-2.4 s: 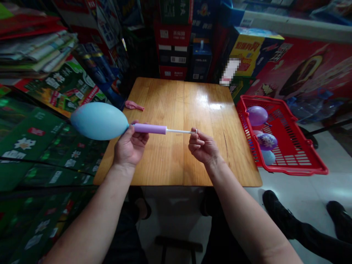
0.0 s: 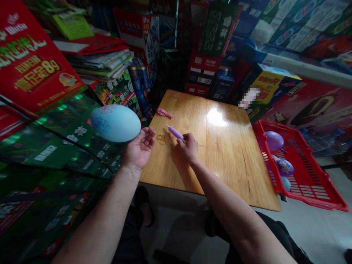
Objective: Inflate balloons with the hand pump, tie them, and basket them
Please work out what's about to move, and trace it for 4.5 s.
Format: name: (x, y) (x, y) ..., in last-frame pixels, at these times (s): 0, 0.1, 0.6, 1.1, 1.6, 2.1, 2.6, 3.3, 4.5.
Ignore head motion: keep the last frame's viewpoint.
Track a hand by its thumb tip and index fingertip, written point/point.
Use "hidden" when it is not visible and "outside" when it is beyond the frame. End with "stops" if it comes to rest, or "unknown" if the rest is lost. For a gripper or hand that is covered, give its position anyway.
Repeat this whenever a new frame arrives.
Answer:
light blue printed balloon: (116, 123) (112, 123) (118, 125) (139, 160) (141, 210) (123, 238) (118, 245) outside (136, 243)
purple hand pump: (175, 133) (172, 130) (170, 131) (166, 133) stops
left hand: (145, 132)/(146, 130) (141, 133)/(142, 130) (142, 138)/(144, 135) (163, 175)/(165, 171) (174, 222)/(175, 211) (168, 238)/(170, 225) (164, 244)/(166, 228) outside (139, 212)/(141, 208)
right hand: (180, 140)/(183, 138) (177, 136)/(179, 134) (177, 139)/(180, 133) (167, 180)/(167, 182) (173, 232)/(175, 233) (175, 248)/(171, 251) (165, 260)/(166, 263) outside (161, 145)/(158, 145)

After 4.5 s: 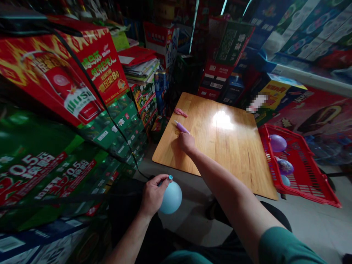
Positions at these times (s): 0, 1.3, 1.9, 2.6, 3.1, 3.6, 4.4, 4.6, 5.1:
light blue printed balloon: (170, 197) (193, 199) (194, 193) (187, 205) (192, 205) (190, 204) (192, 208) (191, 208) (195, 207)
left hand: (171, 179)/(171, 177) (217, 194)/(207, 183) (214, 193)/(207, 183) (214, 199)/(211, 192) (207, 199)/(202, 194) (218, 208)/(220, 203) (218, 207)/(214, 199) (216, 202)/(217, 196) (219, 200)/(217, 196)
right hand: (180, 138)/(177, 138) (221, 187)/(219, 191) (218, 195)/(219, 198) (209, 196)/(209, 198) (220, 202)/(225, 208) (210, 193)/(213, 197) (214, 197)/(216, 203) (214, 196)/(214, 200) (220, 198)/(218, 202)

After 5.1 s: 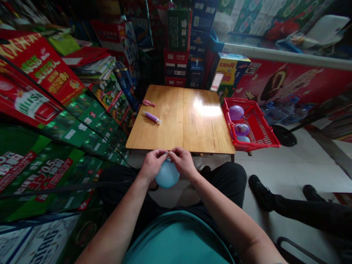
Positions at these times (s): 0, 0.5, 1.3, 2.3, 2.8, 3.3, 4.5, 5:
light blue printed balloon: (167, 174) (173, 173) (234, 136) (242, 138) stops
pink printed balloon: (149, 103) (149, 103) (149, 103) (149, 103) (149, 103) (149, 103) (150, 116) (139, 113)
left hand: (169, 155)/(169, 154) (178, 151)/(177, 149) (243, 133)/(237, 128) (201, 148)/(198, 146) unknown
right hand: (169, 153)/(169, 157) (179, 153)/(178, 154) (256, 134)/(255, 135) (232, 161)/(229, 161) (224, 161)/(222, 162) (182, 138)/(180, 140) (146, 109)/(143, 109) (153, 117)/(154, 116)

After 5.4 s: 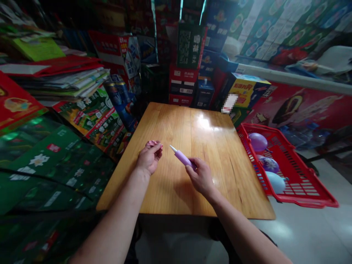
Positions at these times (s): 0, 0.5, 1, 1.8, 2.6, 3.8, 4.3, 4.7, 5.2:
purple hand pump: (183, 158) (196, 163) (192, 163) stops
pink printed balloon: (152, 144) (164, 147) (166, 150) (168, 150) (168, 148) (170, 148) (169, 147) stops
left hand: (162, 144)/(158, 143) (180, 148)/(176, 146) (182, 151)/(178, 150) (183, 152)/(180, 150) (182, 151)/(178, 149) (183, 153)/(182, 151) (182, 154)/(181, 153) (183, 156)/(182, 152) (182, 156)/(181, 149)
right hand: (189, 166)/(187, 163) (206, 168)/(203, 165) (201, 169)/(199, 165) (199, 167)/(196, 166) (200, 170)/(200, 165) (197, 169)/(198, 170) (199, 170)/(199, 166) stops

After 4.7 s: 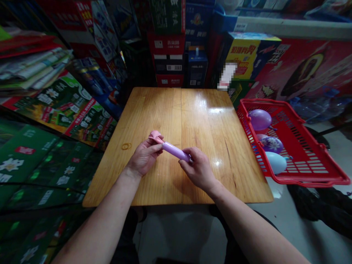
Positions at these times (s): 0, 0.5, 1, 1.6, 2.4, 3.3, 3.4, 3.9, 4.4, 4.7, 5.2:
purple hand pump: (175, 151) (176, 151) (176, 151) (175, 149) (158, 135) (170, 141) stops
pink printed balloon: (156, 136) (153, 135) (155, 137) (154, 137) (131, 134) (136, 132) (137, 137) (136, 136) (136, 136) (135, 138) (133, 137)
left hand: (162, 146)/(161, 142) (161, 146)/(159, 138) (162, 149)/(162, 138) (162, 143)/(159, 140) (145, 133)/(144, 130) (155, 138)/(157, 135) (151, 136)/(153, 133) (154, 137)/(156, 133) stops
right hand: (183, 160)/(182, 155) (181, 159)/(180, 155) (184, 159)/(182, 152) (182, 158)/(181, 151) (201, 138)/(201, 141) (190, 143)/(189, 142) (192, 142)/(192, 141) (195, 141)/(194, 140) (193, 141)/(192, 140) stops

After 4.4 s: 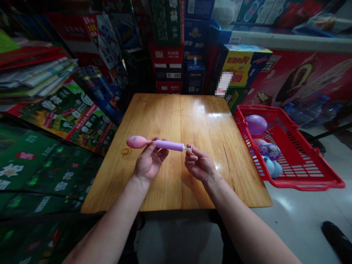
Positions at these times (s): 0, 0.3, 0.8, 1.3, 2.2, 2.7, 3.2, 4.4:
purple hand pump: (169, 145) (169, 147) (170, 147) (169, 147) (167, 144) (172, 148) (172, 148) (160, 143)
pink printed balloon: (137, 142) (136, 144) (134, 143) (135, 144) (132, 141) (136, 145) (135, 147) (124, 141)

